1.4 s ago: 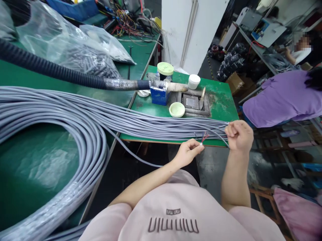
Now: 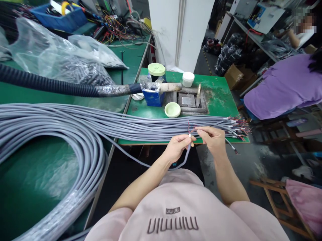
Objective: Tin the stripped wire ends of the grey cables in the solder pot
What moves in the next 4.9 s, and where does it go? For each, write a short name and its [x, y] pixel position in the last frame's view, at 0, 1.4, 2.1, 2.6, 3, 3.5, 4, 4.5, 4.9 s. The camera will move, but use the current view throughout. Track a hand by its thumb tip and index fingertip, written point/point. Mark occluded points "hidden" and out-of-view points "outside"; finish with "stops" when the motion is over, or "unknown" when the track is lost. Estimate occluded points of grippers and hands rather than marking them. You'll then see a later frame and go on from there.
grey cable with stripped wire ends: [190, 139] [229, 102] [185, 96] [178, 102] [184, 92] [196, 86] [193, 89] [201, 100] [193, 141]
left hand: [192, 138]/[195, 139] [204, 200]/[219, 192] [186, 134]/[189, 129] [185, 134]/[188, 129] [185, 134]/[188, 129] [185, 135]/[189, 129] [185, 135]/[189, 129] [196, 172]/[207, 170] [191, 134]/[193, 144]
right hand: [198, 130]/[196, 129] [224, 105]/[226, 95] [179, 97]/[177, 96] [173, 102]/[171, 101] [178, 94]/[177, 93] [193, 86]/[193, 87] [190, 88]/[190, 89] [200, 107]/[196, 103] [199, 151]/[188, 153]

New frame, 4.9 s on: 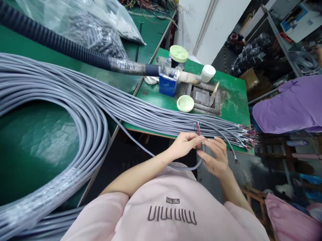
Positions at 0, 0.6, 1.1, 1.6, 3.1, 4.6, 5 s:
left hand: [205, 138]/[203, 147] [205, 139]/[207, 145] [205, 140]/[206, 146] [203, 136]/[195, 136] [204, 138]/[198, 140] [200, 135]/[194, 138] [199, 132]/[194, 135]
right hand: [206, 155]/[196, 156] [203, 158]/[195, 158] [205, 158]/[200, 156] [199, 150]/[197, 153] [203, 138]/[203, 140] [199, 139]/[194, 144] [198, 141]/[199, 136]

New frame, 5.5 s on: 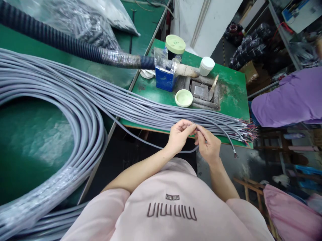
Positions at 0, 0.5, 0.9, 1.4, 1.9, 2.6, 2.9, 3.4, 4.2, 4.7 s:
grey cable with stripped wire ends: [198, 142] [202, 106] [195, 104] [195, 105] [212, 98] [210, 101] [214, 96] [224, 123] [218, 139] [216, 141]
left hand: [195, 126]/[193, 127] [175, 107]/[175, 106] [179, 111]/[179, 110] [180, 111]/[179, 110] [179, 111]/[179, 111] [179, 112]/[180, 111] [179, 111]/[179, 111] [179, 112]/[178, 112] [179, 112]/[178, 112] [181, 113]/[180, 112]
right hand: [199, 135]/[195, 126] [195, 95]/[194, 98] [185, 95]/[186, 98] [185, 95]/[185, 98] [208, 88]/[207, 89] [207, 91]/[204, 92] [210, 89]/[209, 89] [222, 116]/[218, 114] [215, 129]/[210, 127] [211, 130]/[206, 131]

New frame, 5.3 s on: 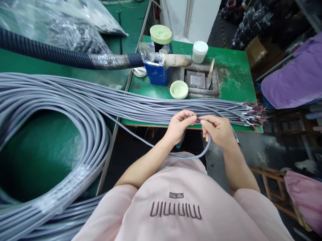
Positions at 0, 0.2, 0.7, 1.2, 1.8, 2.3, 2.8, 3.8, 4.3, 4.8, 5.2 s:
grey cable with stripped wire ends: [209, 134] [209, 134] [207, 132] [205, 132] [203, 130] [204, 127] [204, 129] [200, 137] [202, 134] stops
left hand: [197, 117]/[194, 117] [197, 117]/[195, 115] [196, 116]/[195, 117] [194, 115]/[193, 117] [193, 114]/[192, 116] [194, 115]/[193, 116] [196, 118]/[194, 120] [192, 117]/[194, 118] [190, 112]/[195, 113] [191, 120]/[192, 119] [190, 118]/[192, 119]
right hand: [201, 122]/[196, 123] [201, 122]/[196, 122] [200, 122]/[196, 121] [199, 122]/[196, 120] [196, 119]/[195, 119] [200, 115]/[200, 117] [201, 116]/[201, 121] [195, 122]/[194, 125] [195, 123]/[194, 125] [193, 124]/[194, 123] [191, 125]/[196, 120]

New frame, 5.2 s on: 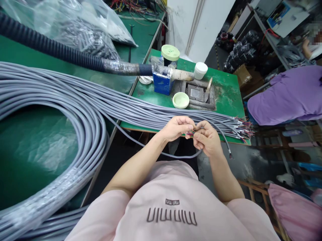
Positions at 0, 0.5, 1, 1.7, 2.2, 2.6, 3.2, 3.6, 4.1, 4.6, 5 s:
grey cable with stripped wire ends: [201, 141] [201, 140] [200, 141] [201, 141] [207, 126] [198, 110] [198, 110] [211, 99] [208, 103] [208, 103] [236, 144]
left hand: [193, 127]/[194, 128] [193, 132]/[194, 131] [193, 132]/[193, 133] [195, 131]/[193, 130] [194, 121]/[194, 122] [182, 115]/[182, 115] stops
right hand: [194, 134]/[198, 129] [194, 133]/[198, 130] [192, 134]/[196, 131] [191, 137]/[191, 130] [202, 120]/[200, 123] [185, 96]/[188, 101] [182, 100]/[183, 102] [202, 90]/[205, 94] [201, 94]/[203, 97] [201, 93]/[203, 96] [233, 134]/[232, 132]

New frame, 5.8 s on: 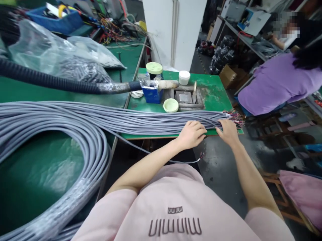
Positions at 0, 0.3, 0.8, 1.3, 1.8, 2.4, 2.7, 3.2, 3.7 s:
grey cable with stripped wire ends: hidden hidden hidden hidden hidden [212, 136] [204, 136] [192, 136] [188, 133]
left hand: [205, 135]/[207, 132] [202, 139]/[204, 138] [177, 118]/[177, 116] [163, 115]/[162, 116] [169, 117]/[168, 116] [191, 141]/[192, 141] [196, 137]/[196, 134] [192, 131]/[194, 132] [187, 124]/[186, 122]
right hand: [217, 128]/[217, 122] [223, 114]/[220, 109] [213, 109]/[208, 108] [194, 115]/[190, 112] [194, 115]/[192, 110] [214, 133]/[210, 133] [203, 142]/[197, 142] [192, 145]/[189, 150] [186, 139]/[185, 146]

